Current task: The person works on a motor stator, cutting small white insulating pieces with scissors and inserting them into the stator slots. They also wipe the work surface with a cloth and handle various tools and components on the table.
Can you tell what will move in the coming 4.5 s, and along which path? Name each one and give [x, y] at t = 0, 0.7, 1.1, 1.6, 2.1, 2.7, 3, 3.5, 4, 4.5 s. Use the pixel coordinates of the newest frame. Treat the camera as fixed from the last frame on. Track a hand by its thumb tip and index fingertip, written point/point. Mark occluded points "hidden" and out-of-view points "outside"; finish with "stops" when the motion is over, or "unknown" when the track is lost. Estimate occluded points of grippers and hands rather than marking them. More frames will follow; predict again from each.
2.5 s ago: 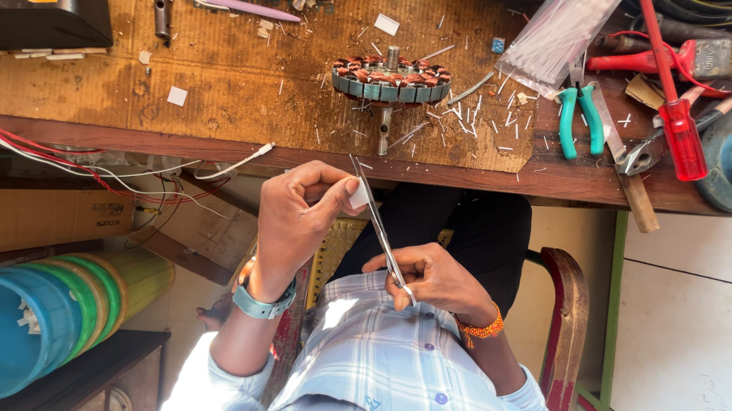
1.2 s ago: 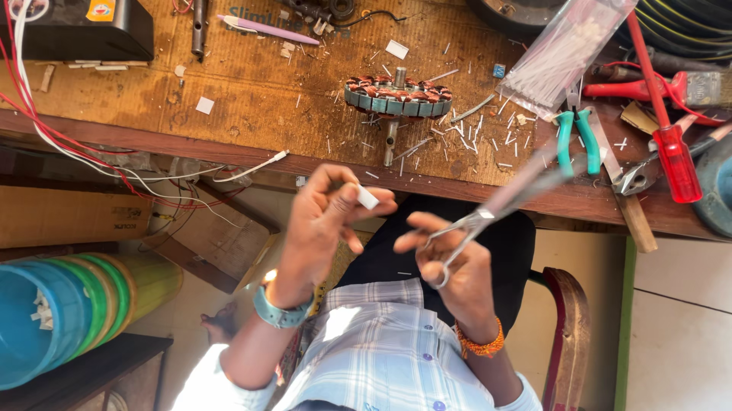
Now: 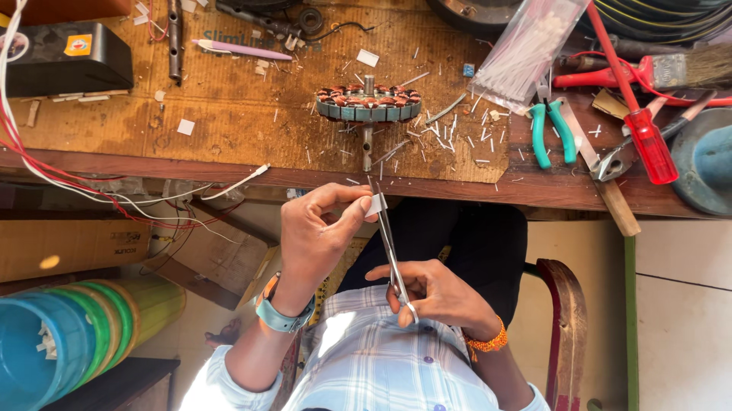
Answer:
steel scissors: [389, 251] [386, 247] [377, 253] [376, 250] [489, 205] [402, 251] [393, 257] [388, 256] [454, 227] [474, 122]
small white insulating piece: [375, 204] [371, 207] [363, 208] [355, 208] [382, 212] [387, 210] [380, 214] [369, 213] [369, 187] [382, 214]
left hand: [366, 199]/[369, 192] [361, 203]/[365, 196] [352, 203]/[355, 200] [348, 202]/[353, 196] [377, 213]/[373, 210] [382, 206]/[383, 201] [374, 207]/[376, 207] [366, 207]/[368, 208] [363, 193]/[369, 174] [370, 213]/[379, 211]
right hand: [394, 324]/[371, 279] [388, 320]/[371, 282] [383, 321]/[371, 288] [385, 312]/[377, 293] [422, 242]/[422, 213] [399, 314]/[378, 274] [389, 327]/[374, 284] [386, 321]/[379, 294] [440, 275]/[435, 253] [493, 162]/[506, 141]

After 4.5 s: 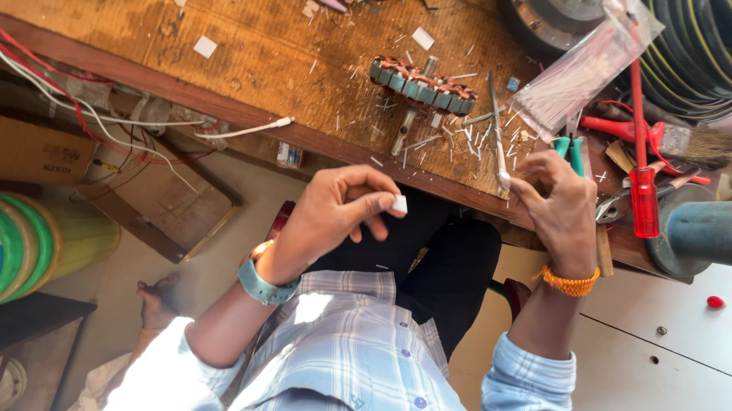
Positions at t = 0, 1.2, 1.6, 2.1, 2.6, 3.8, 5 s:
steel scissors: [499, 137] [491, 122] stops
small white insulating piece: [399, 204] [420, 218] [425, 229] hidden hidden hidden hidden
left hand: [389, 200]/[395, 200] [419, 221]/[422, 208] [419, 226]/[424, 223] [409, 212]/[410, 206] [413, 218]/[413, 210] [415, 234]/[411, 222] [445, 280]/[440, 274]
right hand: [508, 181]/[525, 164] [424, 220]/[429, 212] [422, 226]/[439, 227] [414, 214]/[422, 207] [420, 190]/[414, 182] [425, 217]/[428, 214] [458, 243]/[463, 243]

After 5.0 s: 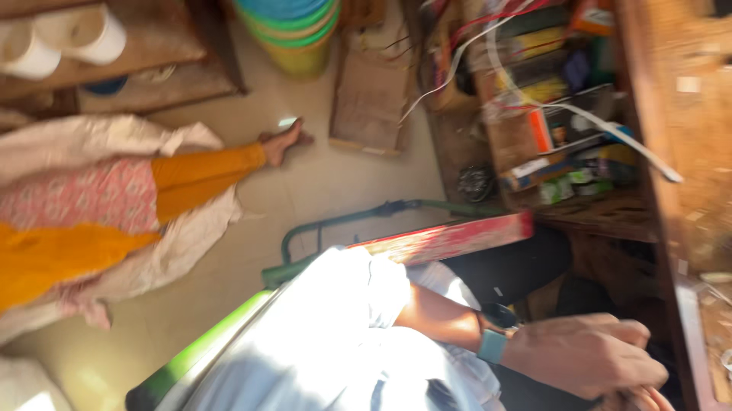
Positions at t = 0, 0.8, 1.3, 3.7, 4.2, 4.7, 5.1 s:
left hand: [634, 402]/[637, 393] [629, 369]/[644, 368] [667, 406]/[667, 397] unknown
right hand: [626, 384]/[625, 388] [599, 363]/[598, 359] [626, 386]/[622, 386] outside unknown

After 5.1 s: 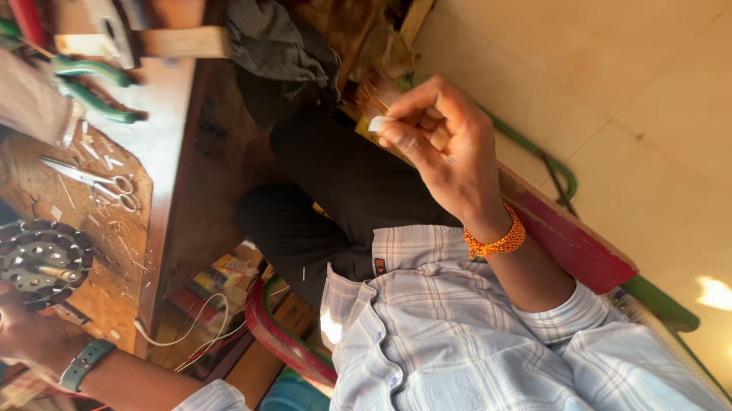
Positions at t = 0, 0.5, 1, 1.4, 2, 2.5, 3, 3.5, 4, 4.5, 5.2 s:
small white insulating piece: [379, 123] [251, 215] [68, 274] [110, 248] [105, 264] [96, 273] [104, 279] [49, 257] [46, 276] [39, 282] [55, 297]
copper-wound motor stator with shaft: [41, 264] [104, 256] [78, 251] [101, 242] [107, 259] [91, 257] [95, 258] [81, 260] [80, 253] [76, 252] [86, 269]
left hand: [19, 274]/outside [76, 282]/outside [82, 268]/outside [87, 271]/outside [94, 275]/[28, 268] [72, 283]/outside [73, 283]/[21, 274] [72, 277]/[16, 270] [71, 270]/[15, 265] [62, 272]/[15, 261] [67, 299]/[31, 278]
right hand: [390, 127]/[400, 116] [251, 210]/[247, 192] [74, 261]/[51, 271] [114, 238]/[97, 242] [112, 261]/[94, 261] [100, 269]/[88, 268] [102, 278]/[101, 270] [49, 249]/[34, 249] [54, 266]/[30, 276] [48, 274]/[23, 281] [61, 286]/[40, 298]

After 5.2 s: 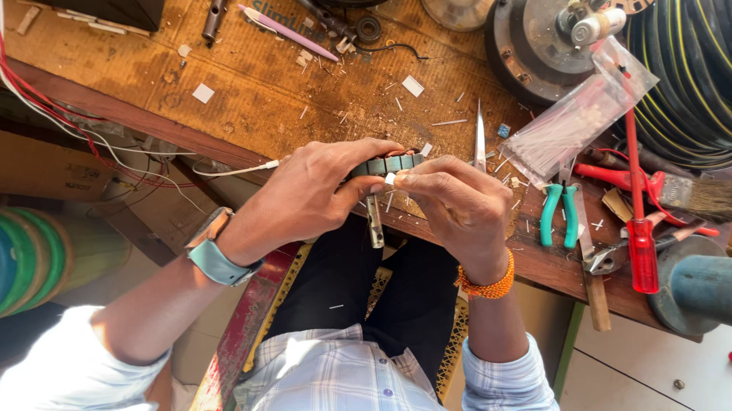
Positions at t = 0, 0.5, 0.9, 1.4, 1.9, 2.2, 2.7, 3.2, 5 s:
small white insulating piece: [390, 178] [401, 168] [397, 174] [391, 181] [386, 188] [380, 183] [378, 185] [377, 188] hidden
copper-wound motor stator with shaft: [383, 168] [400, 155] [397, 129] [411, 137] [390, 172] [371, 167] [370, 172] [368, 176] hidden
left hand: [384, 185]/[400, 144] [389, 174]/[404, 135] [395, 147]/[402, 120] [400, 156]/[399, 130] [379, 201]/[399, 154] [382, 194]/[365, 145] [384, 188]/[362, 149] [383, 188]/[360, 157] unknown
right hand: [402, 184]/[401, 177] [412, 183]/[406, 167] [412, 154]/[409, 136] [419, 161]/[416, 149] [388, 193]/[414, 152] [379, 184]/[397, 147] [379, 187]/[389, 153] [380, 189]/[390, 158] [528, 328]/[528, 321]

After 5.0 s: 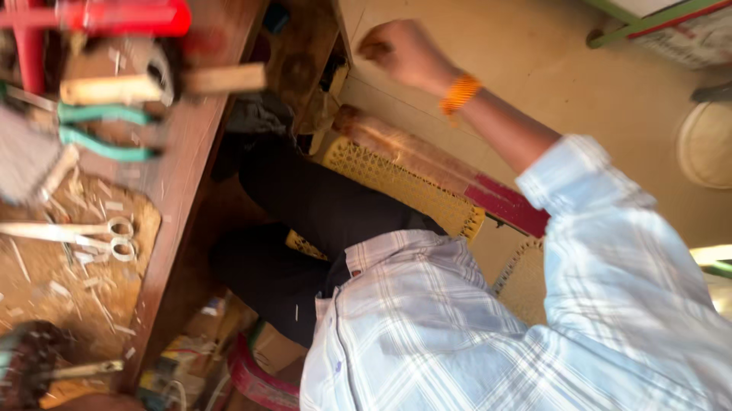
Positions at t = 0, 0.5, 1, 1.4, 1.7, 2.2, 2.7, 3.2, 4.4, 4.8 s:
copper-wound motor stator with shaft: hidden [24, 349] [30, 350] [56, 352] [40, 322] stops
off-white plastic bag: hidden hidden hidden hidden hidden hidden [308, 48] [308, 74] outside hidden
right hand: [359, 54]/[353, 50] outside outside [255, 7]/outside [264, 19]/[252, 1] [254, 21]/outside [293, 25]/outside [319, 66]/[296, 27] outside unknown

